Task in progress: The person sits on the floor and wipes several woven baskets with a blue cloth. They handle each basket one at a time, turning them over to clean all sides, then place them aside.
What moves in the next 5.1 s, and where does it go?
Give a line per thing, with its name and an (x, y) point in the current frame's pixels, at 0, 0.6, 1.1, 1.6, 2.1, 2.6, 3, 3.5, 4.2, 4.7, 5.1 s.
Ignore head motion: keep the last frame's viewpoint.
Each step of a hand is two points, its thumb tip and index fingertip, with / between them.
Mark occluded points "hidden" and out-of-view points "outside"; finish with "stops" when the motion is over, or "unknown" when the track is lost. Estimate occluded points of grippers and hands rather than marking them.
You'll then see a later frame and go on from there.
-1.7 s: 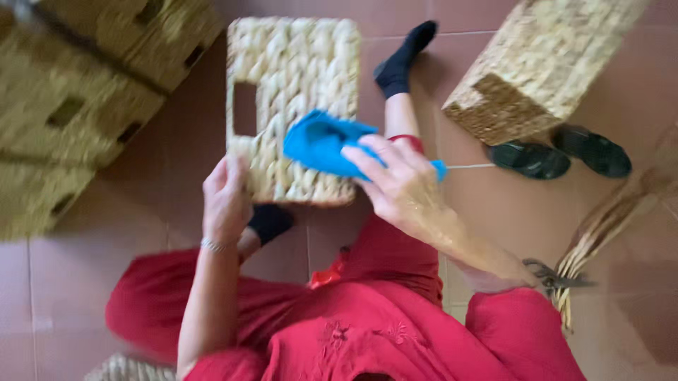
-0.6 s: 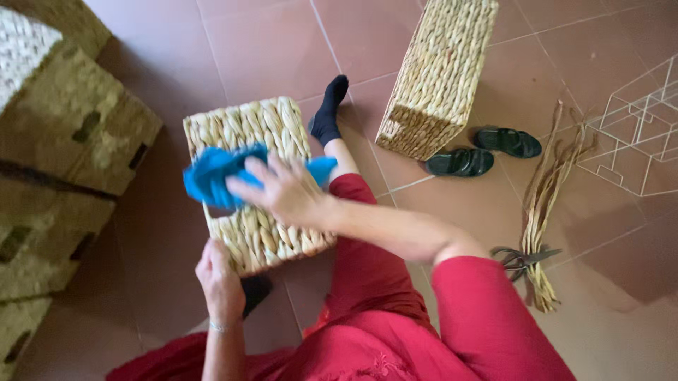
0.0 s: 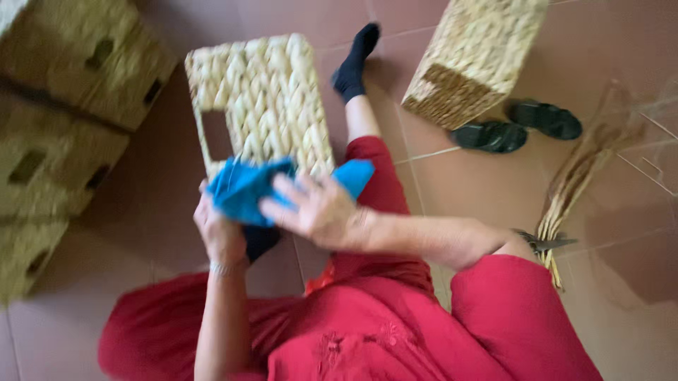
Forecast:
blue cloth: (265, 188) (264, 131) (342, 40) (271, 151) (245, 129) (315, 19) (306, 35) (327, 41) (289, 187) (339, 61) (288, 174)
woven basket with slot handles: (263, 114) (285, 110) (290, 114) (285, 96) (281, 105) (284, 114) (283, 142) (286, 144) (302, 108) (302, 142) (301, 134)
left hand: (210, 186)/(229, 180) (222, 166)/(241, 178) (240, 161)/(255, 162) (229, 152)/(241, 142) (216, 164)/(242, 160) (236, 171)/(247, 162) (206, 155)/(217, 142) (212, 88)/(227, 95) (257, 190)/(268, 195) (260, 198)/(273, 199) (252, 202)/(269, 201)
right hand: (288, 211)/(266, 199) (287, 154)/(262, 139) (289, 37)/(268, 19) (296, 159)/(267, 152) (275, 146)/(243, 132) (303, 24)/(283, 1) (327, 43)/(315, 28) (342, 70)/(337, 43) (308, 191)/(287, 187) (293, 72)/(279, 60) (308, 181)/(288, 176)

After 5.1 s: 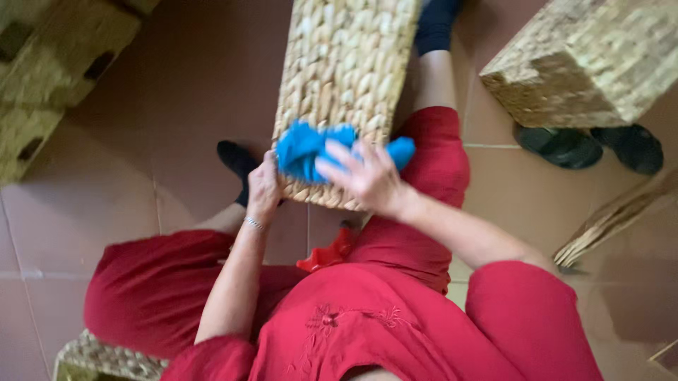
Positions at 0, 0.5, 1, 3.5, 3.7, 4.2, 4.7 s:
blue cloth: (323, 151) (444, 55) (508, 158) (407, 67) (403, 71) (412, 71) (466, 62)
woven basket with slot handles: (344, 85) (313, 51) outside outside stops
left hand: (270, 156)/(288, 158) (242, 97)/(265, 113) outside outside outside outside outside
right hand: (345, 165)/(323, 156) (443, 73)/(457, 51) (528, 159)/(541, 158) (420, 61)/(419, 51) (413, 59)/(412, 49) (428, 59)/(426, 51) (481, 67)/(490, 50)

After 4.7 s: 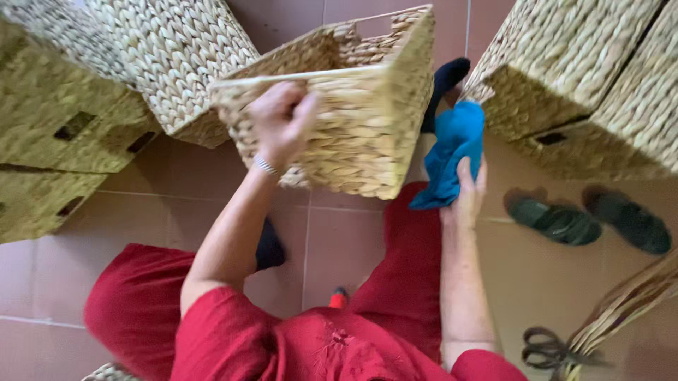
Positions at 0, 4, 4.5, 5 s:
blue cloth: (452, 151) hidden (305, 261) (432, 175)
woven basket with rod handles: (334, 106) (337, 202) (343, 189) (339, 193)
left hand: (309, 93)/(302, 108) (243, 212)/(284, 221) (238, 214)/(268, 211) (272, 221)/(278, 233)

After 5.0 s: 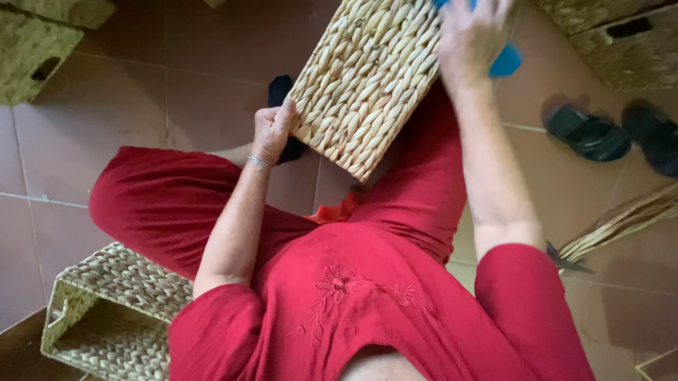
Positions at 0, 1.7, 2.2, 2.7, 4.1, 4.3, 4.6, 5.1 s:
blue cloth: (496, 51) outside (405, 75) outside hidden outside (451, 98) outside
woven basket with rod handles: (371, 74) (457, 22) outside (433, 10) (443, 17) (437, 12) (453, 20) (437, 16)
left hand: (292, 100)/(296, 118) (370, 45)/(401, 49) (336, 10)/(400, 9) (372, 33)/(408, 39) (366, 39)/(397, 45) (356, 34)/(388, 39) (355, 43)/(388, 47) (357, 37)/(388, 49)
right hand: (441, 19)/outside (502, 9)/outside (400, 121)/(378, 91) outside unknown

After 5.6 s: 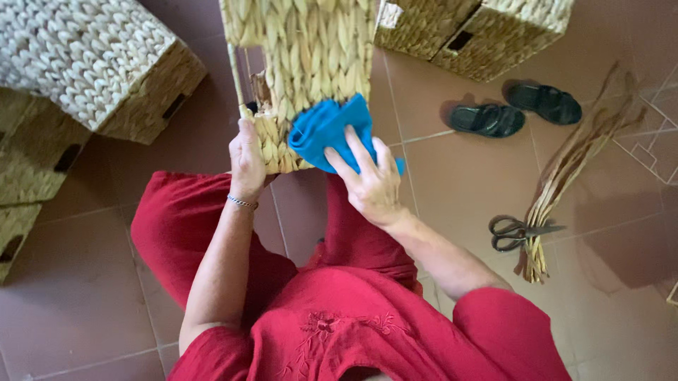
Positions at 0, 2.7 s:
blue cloth: (334, 133) (300, 30)
woven basket with rod handles: (305, 69) (298, 100)
right hand: (349, 166)/(326, 145) (308, 35)/(293, 9)

